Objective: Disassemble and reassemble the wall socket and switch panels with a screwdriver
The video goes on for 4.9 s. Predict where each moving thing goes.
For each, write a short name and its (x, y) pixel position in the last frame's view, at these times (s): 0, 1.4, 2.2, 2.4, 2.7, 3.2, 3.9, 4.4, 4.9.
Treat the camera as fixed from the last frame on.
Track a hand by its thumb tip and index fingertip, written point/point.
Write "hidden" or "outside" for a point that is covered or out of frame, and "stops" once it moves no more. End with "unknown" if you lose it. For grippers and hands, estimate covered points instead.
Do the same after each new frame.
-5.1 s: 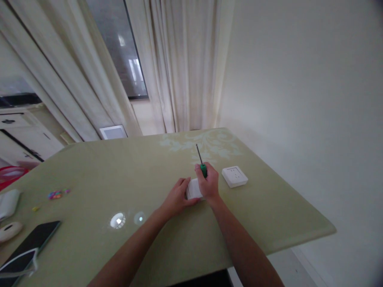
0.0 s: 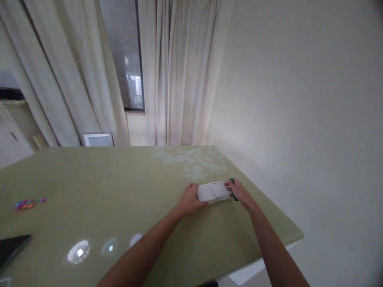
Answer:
green-handled screwdriver: (232, 182) (188, 213) (190, 183) (188, 185) (182, 186) (179, 212) (176, 215) (181, 215) (170, 211)
wall switch box: (205, 194) (157, 235) (157, 228) (156, 229) (158, 227) (152, 228) (152, 228) (151, 226) (151, 225)
wall socket box: (220, 191) (183, 226) stops
white switch cover frame: (205, 192) (140, 192) stops
white socket cover frame: (220, 189) (179, 225) (179, 188) (179, 188) (174, 189) stops
white switch rocker cap: hidden (162, 231) (162, 225) (160, 225) (162, 225) (152, 228) (152, 229) (151, 226) (152, 225)
white switch rocker cap: hidden (152, 235) (153, 227) (151, 227) hidden hidden hidden hidden hidden
left hand: (206, 204)/(201, 188) (140, 197)/(139, 183) (157, 240)/(163, 216) (156, 237)/(161, 215) (165, 239)/(167, 213) (159, 235)/(163, 216) (160, 232)/(162, 216) (158, 228)/(159, 215) (157, 228)/(158, 216)
right hand: (224, 180)/(223, 182) (188, 244)/(180, 213) (182, 197)/(185, 183) (180, 194)/(183, 184) (183, 187)/(179, 182) (179, 219)/(174, 218) (175, 220)/(172, 220) (178, 218)/(176, 216) (173, 216)/(170, 215)

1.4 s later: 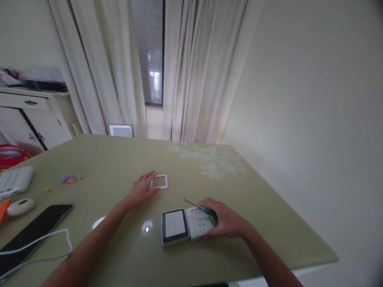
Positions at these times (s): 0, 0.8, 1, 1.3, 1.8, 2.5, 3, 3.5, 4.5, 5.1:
green-handled screwdriver: (205, 210) (206, 180) (204, 182) (200, 182) (198, 208) (194, 210) (199, 210) (189, 205) (191, 206) (183, 195)
wall switch box: (175, 226) (175, 219) (174, 219) (176, 218) (169, 218) (169, 218) (168, 216) (169, 215) (162, 210) (161, 211)
white socket cover frame: (200, 220) (198, 183) stops
white switch rocker cap: (179, 222) (179, 216) (178, 216) (179, 217) (170, 218) (169, 219) (169, 216) (169, 215) (163, 210) (162, 211)
left hand: (158, 187)/(158, 173) (175, 230)/(180, 208) (174, 227)/(178, 207) (182, 230)/(184, 206) (176, 225)/(180, 209) (177, 223)/(178, 208) (175, 218)/(176, 206) (174, 218)/(176, 207) (169, 212)/(168, 205) (169, 212)/(166, 205)
right hand: (205, 240)/(197, 209) (198, 193)/(201, 180) (196, 190)/(199, 180) (202, 183)/(197, 178) (198, 214)/(192, 212) (194, 215)/(191, 214) (196, 213)/(194, 211) (191, 210)/(188, 208) (187, 209)/(189, 209) (181, 205)/(184, 199)

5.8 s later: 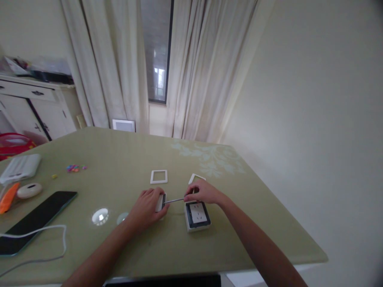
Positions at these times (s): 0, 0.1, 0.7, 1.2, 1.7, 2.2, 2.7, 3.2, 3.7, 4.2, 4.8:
green-handled screwdriver: (186, 198) (186, 193) (179, 192) (184, 192) (185, 196) (185, 187) (192, 188) (193, 193) (197, 194) (198, 190) (199, 191)
wall switch box: (159, 203) (160, 203) (160, 202) (159, 202) (158, 203) (169, 200) (170, 198) (170, 199) (170, 200) (166, 202) (166, 202)
white switch rocker cap: (160, 203) (160, 203) (160, 202) (160, 202) (159, 203) (169, 200) (171, 198) (171, 199) (171, 199) (156, 176) (146, 186)
left hand: (166, 203)/(164, 198) (167, 203)/(164, 197) (166, 204)/(165, 198) (166, 204)/(164, 198) (166, 204)/(165, 198) (175, 202)/(173, 195) (178, 201)/(175, 195) (177, 201)/(174, 195) (178, 202)/(176, 193) (168, 178)/(161, 172) (155, 191)/(152, 182)
right hand: (182, 200)/(185, 199) (182, 199)/(186, 194) (178, 198)/(182, 193) (181, 197)/(185, 195) (183, 200)/(185, 200) (187, 191)/(188, 188) (190, 192)/(193, 190) (193, 197)/(194, 196) (196, 198)/(197, 198) (197, 192)/(198, 193) (198, 193)/(198, 193)

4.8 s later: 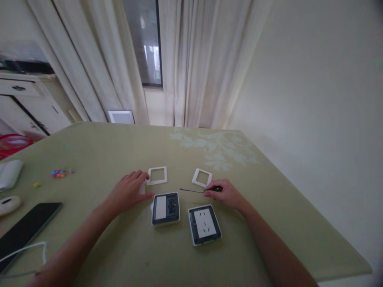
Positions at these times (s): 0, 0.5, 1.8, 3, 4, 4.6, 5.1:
green-handled screwdriver: (205, 191) (204, 190) (182, 183) (191, 184) (199, 176) (184, 176) (183, 180)
white switch rocker cap: (161, 207) (161, 207) (163, 210) (160, 205) (149, 191) (145, 194) (145, 187)
left hand: (154, 192)/(150, 182) (162, 202)/(165, 185) (176, 219)/(178, 192) (171, 215)/(172, 190) (158, 197)/(157, 183) (145, 204)/(149, 193) (164, 218)/(169, 192)
right hand: (204, 194)/(204, 193) (208, 192)/(204, 186) (181, 172)/(187, 172) (195, 169)/(199, 176) (199, 165)/(205, 163) (182, 176)/(182, 159) (180, 178)/(180, 166)

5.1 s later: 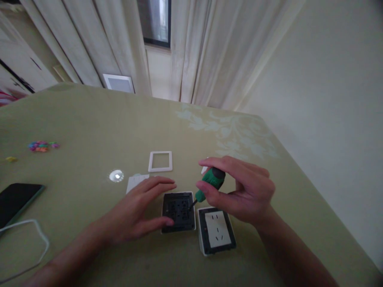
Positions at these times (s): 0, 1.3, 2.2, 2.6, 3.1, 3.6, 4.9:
green-handled screwdriver: (204, 190) (202, 204) (210, 197) (209, 198) (207, 191) (198, 206) (211, 199)
wall switch box: (178, 211) (177, 211) (177, 211) (177, 210) (177, 210) (177, 212) (185, 228)
left hand: (168, 216)/(175, 186) (176, 228)/(185, 193) (175, 226)/(184, 191) (173, 227)/(184, 192) (174, 225)/(184, 191) (173, 228)/(184, 191) (194, 202)/(189, 205)
right hand: (197, 183)/(200, 166) (204, 210)/(195, 201) (201, 203)/(209, 197) (202, 203)/(200, 197) (207, 192)/(203, 182) (206, 205)/(181, 194) (193, 201)/(180, 176)

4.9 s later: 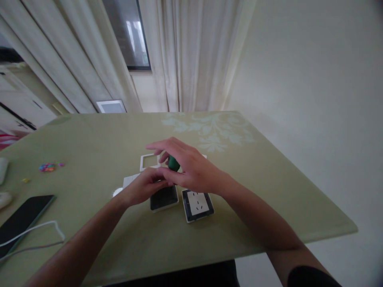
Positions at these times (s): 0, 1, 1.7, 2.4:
green-handled screwdriver: (172, 166) (168, 163) (168, 155) (153, 163)
left hand: (174, 182)/(172, 187) (173, 181)/(170, 179) (155, 181)/(159, 178) (160, 186)/(167, 185)
right hand: (160, 169)/(146, 152) (159, 166)/(149, 143) (161, 160)/(162, 130) (151, 176)/(146, 144)

